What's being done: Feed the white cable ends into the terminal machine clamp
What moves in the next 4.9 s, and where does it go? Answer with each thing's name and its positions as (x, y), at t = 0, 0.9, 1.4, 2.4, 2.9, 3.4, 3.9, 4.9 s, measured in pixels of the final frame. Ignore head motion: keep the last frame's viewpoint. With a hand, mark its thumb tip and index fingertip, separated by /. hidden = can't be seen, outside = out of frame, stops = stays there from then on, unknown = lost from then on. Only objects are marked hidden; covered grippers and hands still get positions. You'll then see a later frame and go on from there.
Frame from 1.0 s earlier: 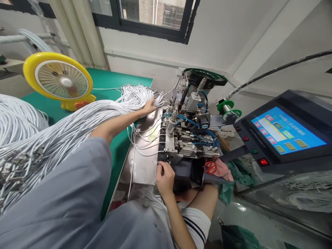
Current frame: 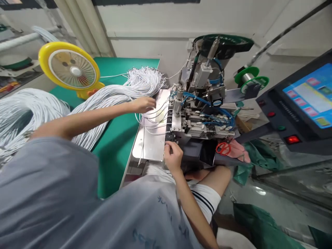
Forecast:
white cable: (143, 142) (179, 148) (177, 141) (174, 138) (176, 137) (178, 139) (176, 138) (173, 138)
left hand: (152, 109)/(156, 110) (175, 146)/(178, 149) (178, 142)/(180, 145) (175, 141)/(172, 143) (176, 141)/(175, 143) (174, 142)/(170, 145) (170, 143)/(174, 144) (163, 141)/(162, 144)
right hand: (168, 145)/(164, 143) (184, 153)/(183, 150) (181, 143)/(178, 142) (177, 142)/(175, 143) (181, 139)/(178, 145) (184, 142)/(181, 144) (179, 140)/(178, 145) (180, 139)/(180, 145)

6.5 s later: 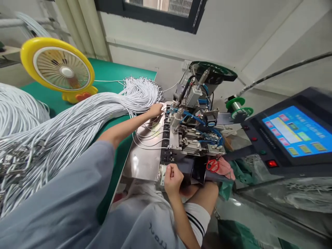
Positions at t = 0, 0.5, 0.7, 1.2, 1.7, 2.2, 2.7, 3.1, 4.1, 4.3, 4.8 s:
white cable with connector: (163, 105) (171, 103) (175, 131) (174, 146) stops
left hand: (166, 110)/(164, 106) (170, 102)/(167, 108) (170, 130)/(168, 131) (167, 143)/(172, 145) (164, 144)/(171, 148) (168, 144)/(170, 148) (169, 144)/(170, 148) (169, 142)/(171, 146) (171, 143)/(173, 144) (172, 143)/(175, 145) (175, 149)/(175, 147)
right hand: (169, 167)/(167, 171) (169, 168)/(167, 173) (169, 168)/(167, 173) (182, 147)/(177, 149) (182, 146)/(177, 153) (181, 146)/(179, 146) (180, 144)/(178, 145) (181, 145)/(179, 145) (181, 143)/(180, 143) stops

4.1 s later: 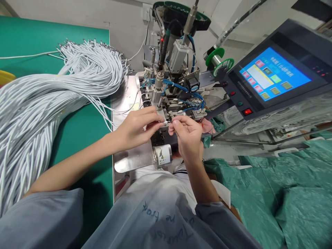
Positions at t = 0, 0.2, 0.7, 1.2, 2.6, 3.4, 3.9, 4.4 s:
white cable with connector: (165, 124) (166, 124) (164, 125) (167, 126) (166, 121) (174, 135) (98, 39) hidden
left hand: (162, 124)/(164, 125) (163, 124)/(167, 124) (168, 129)/(167, 126) (169, 127)/(166, 128) (164, 121)/(163, 125) (168, 137)/(171, 138) (113, 35)/(107, 27) (122, 97)/(128, 87)
right hand: (174, 120)/(173, 120) (174, 120)/(173, 120) (172, 118)/(171, 120) (171, 119)/(171, 121) (174, 113)/(172, 115) (178, 133)/(178, 132) (158, 155)/(153, 154) (159, 156)/(154, 156)

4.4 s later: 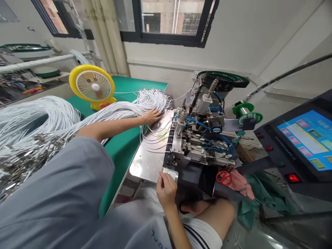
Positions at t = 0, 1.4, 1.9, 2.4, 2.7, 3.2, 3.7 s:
left hand: (155, 122)/(162, 117) (175, 108)/(174, 102) unknown

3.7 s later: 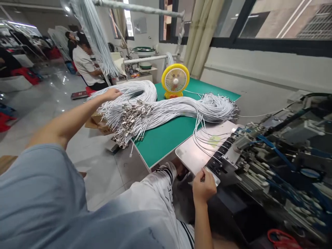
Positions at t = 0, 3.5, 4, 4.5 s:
taped bundle of white cables: hidden (129, 199) (120, 182) (167, 78)
right hand: (203, 172)/(201, 169) (172, 198)/(194, 185) (178, 174)/(181, 163) (180, 116)/(190, 112)

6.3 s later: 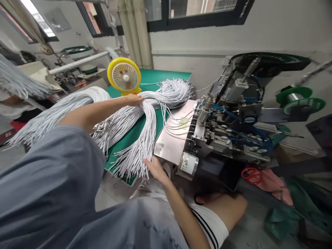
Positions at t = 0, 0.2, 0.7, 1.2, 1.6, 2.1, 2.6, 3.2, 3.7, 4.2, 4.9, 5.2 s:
taped bundle of white cables: (142, 102) (148, 98) (154, 102) (147, 97) (147, 97) (147, 97) (147, 97) (148, 100) (157, 101) stops
white cable: hidden hidden (189, 111) (194, 108) (195, 127) (194, 137) (182, 136) stops
white cable: hidden hidden hidden hidden hidden hidden (156, 157) (171, 158) (202, 152) (199, 148) (197, 148) (197, 150)
left hand: (140, 104)/(144, 100) (144, 99)/(147, 96) (151, 103)/(155, 100) (188, 109)/(190, 111) (188, 125)/(190, 127) (185, 132)/(184, 135) (165, 125)/(154, 122) (149, 160)/(142, 158) (197, 151)/(202, 154) (195, 146)/(197, 151) (194, 150)/(194, 154) (193, 150)/(195, 154)
right hand: (144, 159)/(144, 156) (149, 156)/(148, 155) (148, 162)/(148, 163) (151, 157)/(151, 159) (149, 154)/(148, 155) (151, 153)/(148, 155) (154, 159)/(154, 162) (171, 163)/(168, 158) (201, 151)/(202, 152) (199, 148)/(199, 150) (200, 148)/(196, 151) (199, 150)/(198, 156)

